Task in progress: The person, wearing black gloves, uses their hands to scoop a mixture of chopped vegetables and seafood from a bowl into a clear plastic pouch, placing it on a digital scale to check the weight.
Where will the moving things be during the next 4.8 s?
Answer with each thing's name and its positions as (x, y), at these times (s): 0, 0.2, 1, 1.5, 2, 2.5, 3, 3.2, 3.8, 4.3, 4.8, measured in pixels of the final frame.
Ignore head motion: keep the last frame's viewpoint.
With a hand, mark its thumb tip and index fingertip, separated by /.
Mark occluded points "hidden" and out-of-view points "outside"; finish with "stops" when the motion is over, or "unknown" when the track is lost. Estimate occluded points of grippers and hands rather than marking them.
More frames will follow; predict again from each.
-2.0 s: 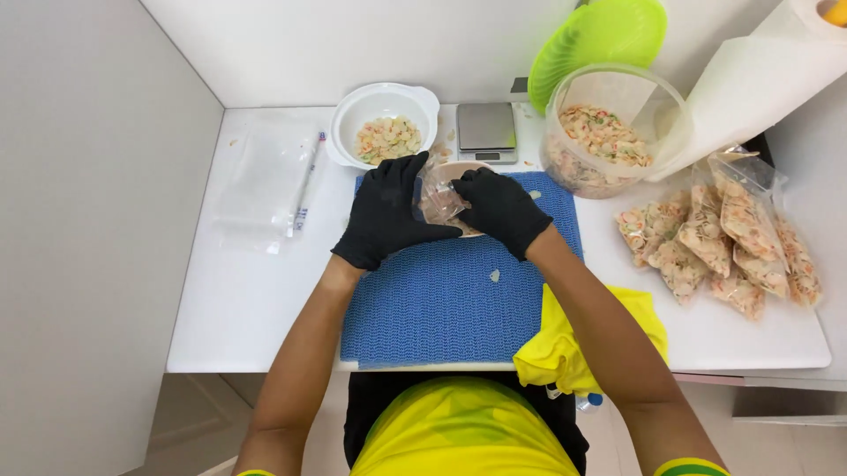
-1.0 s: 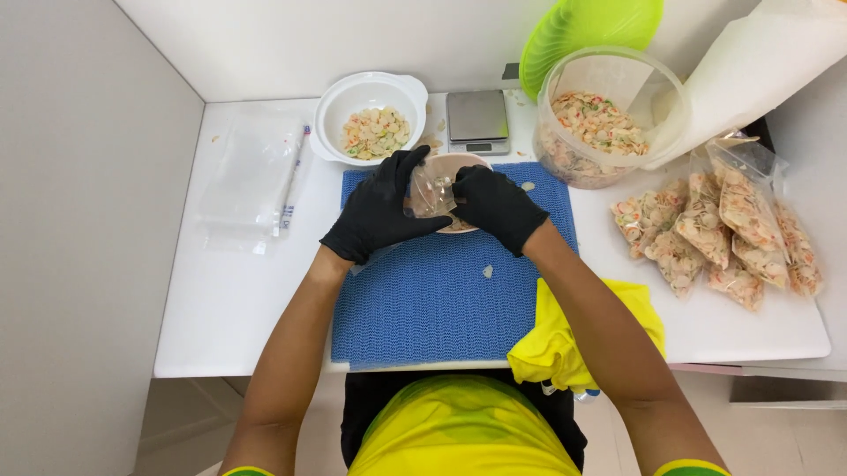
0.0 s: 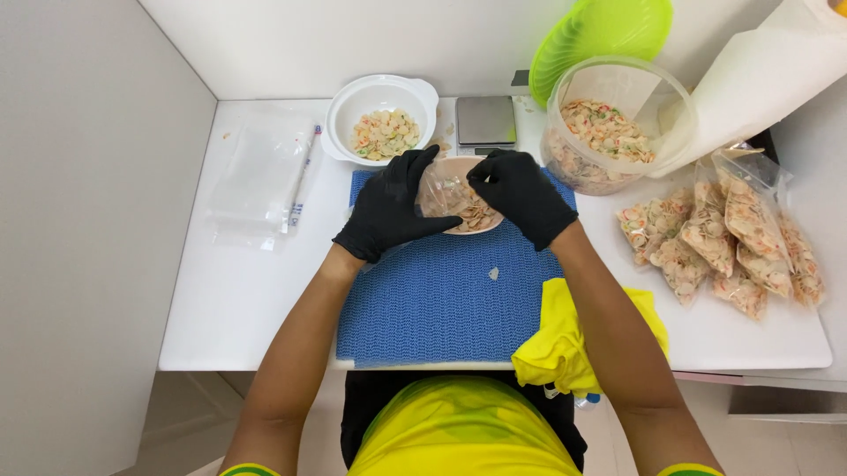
right hand: (473, 184)/(473, 180) (457, 178)/(456, 173) (467, 180)/(470, 171) (463, 167)/(467, 159) (461, 200)/(462, 196) (473, 181)/(469, 175) (458, 167)/(459, 158) (460, 199)/(460, 188) (464, 167)/(464, 161) (462, 168)/(462, 162) (462, 158)/(450, 169)

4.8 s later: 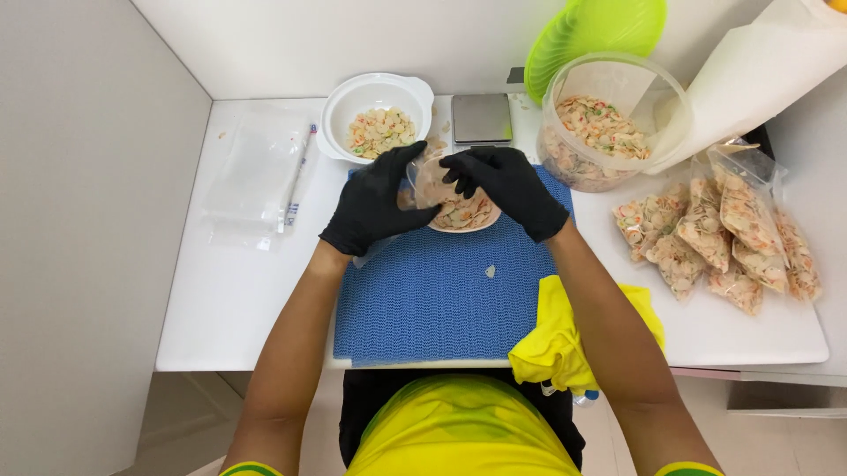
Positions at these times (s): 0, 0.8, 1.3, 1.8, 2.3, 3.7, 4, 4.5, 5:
right hand: (456, 157)/(444, 168) (462, 170)/(462, 165) (463, 175)/(467, 166) (466, 163)/(464, 161) (456, 204)/(473, 195) (461, 194)/(460, 190) (452, 162)/(457, 154) (459, 201)/(460, 193) (460, 210)/(462, 191)

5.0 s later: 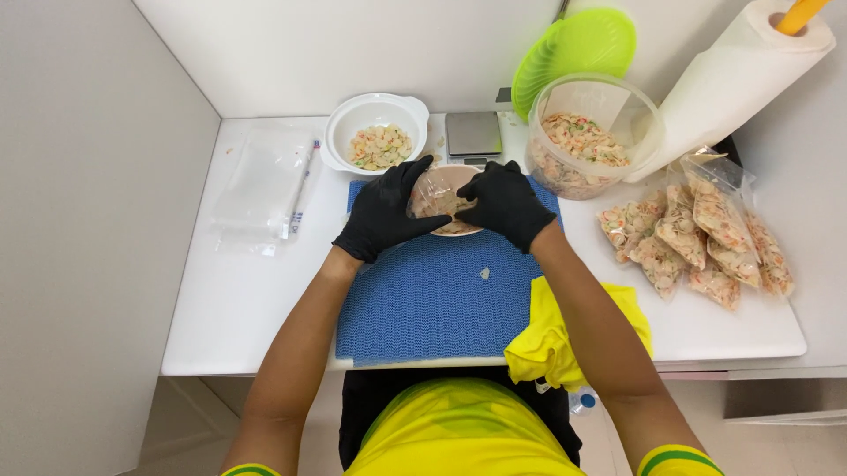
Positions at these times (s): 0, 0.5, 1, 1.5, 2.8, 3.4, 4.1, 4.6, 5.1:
right hand: (456, 214)/(458, 197) (459, 177)/(463, 173) (456, 209)/(458, 199) (455, 183)/(460, 176) (457, 206)/(454, 202) (449, 207)/(448, 201) (454, 209)/(450, 202) (447, 172)/(445, 162) (452, 197)/(452, 191)

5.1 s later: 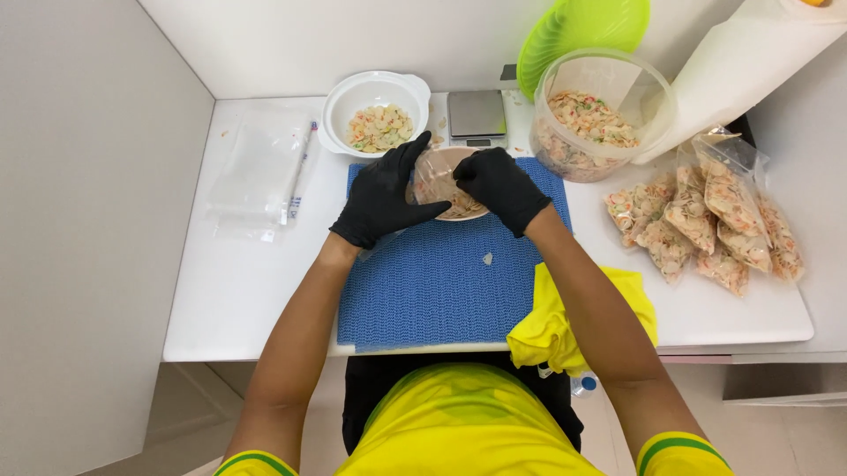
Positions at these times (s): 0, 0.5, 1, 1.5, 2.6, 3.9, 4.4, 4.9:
clear plastic pouch: (429, 178) (429, 178) (430, 178) (428, 179) (405, 178) (424, 179) stops
left hand: (448, 205)/(427, 133) (448, 205)/(428, 136) (448, 206)/(429, 138) (448, 206)/(429, 138) (427, 196)/(411, 136) (449, 205)/(429, 137) stops
right hand: (454, 180)/(454, 174) (455, 200)/(456, 185) (453, 156)/(456, 148) (462, 186)/(460, 178) (436, 210)/(429, 189) (463, 176)/(463, 167) (459, 195)/(455, 182) (452, 157)/(455, 146)

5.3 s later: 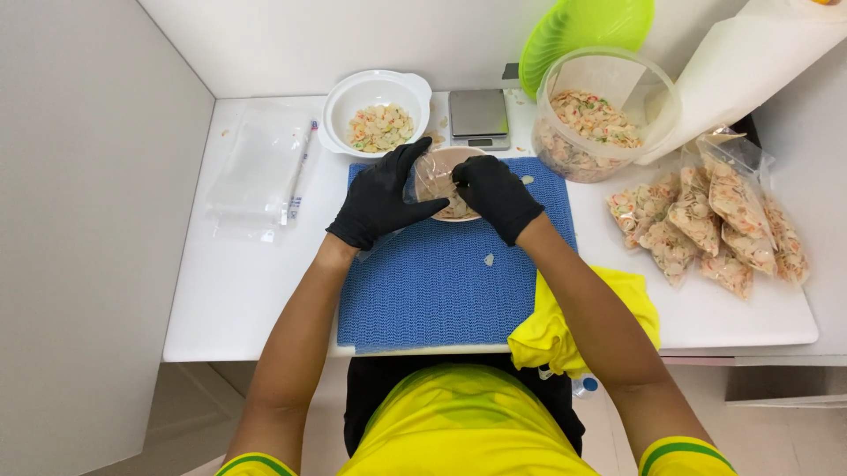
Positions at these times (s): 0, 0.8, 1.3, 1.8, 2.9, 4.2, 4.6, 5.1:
right hand: (455, 187)/(454, 181) (455, 188)/(454, 184) (449, 166)/(448, 154) (439, 204)/(439, 187) (449, 158)/(450, 152) (445, 201)/(447, 182) (455, 161)/(456, 155) (452, 191)/(449, 184)

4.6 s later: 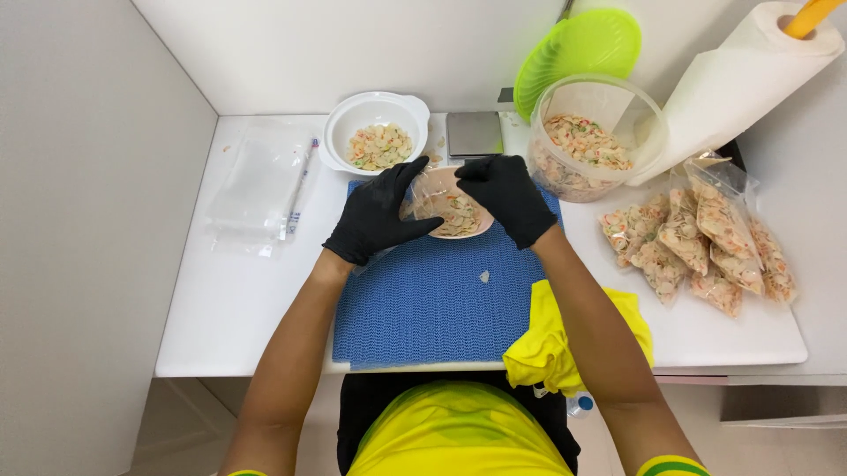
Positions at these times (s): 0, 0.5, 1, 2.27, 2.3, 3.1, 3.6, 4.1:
right hand: (454, 179)/(455, 173) (450, 208)/(447, 202) (454, 191)/(452, 185) (443, 184)/(446, 171) (440, 187)/(441, 173) (447, 171)/(450, 166) (454, 198)/(453, 196) (460, 187)/(456, 179)

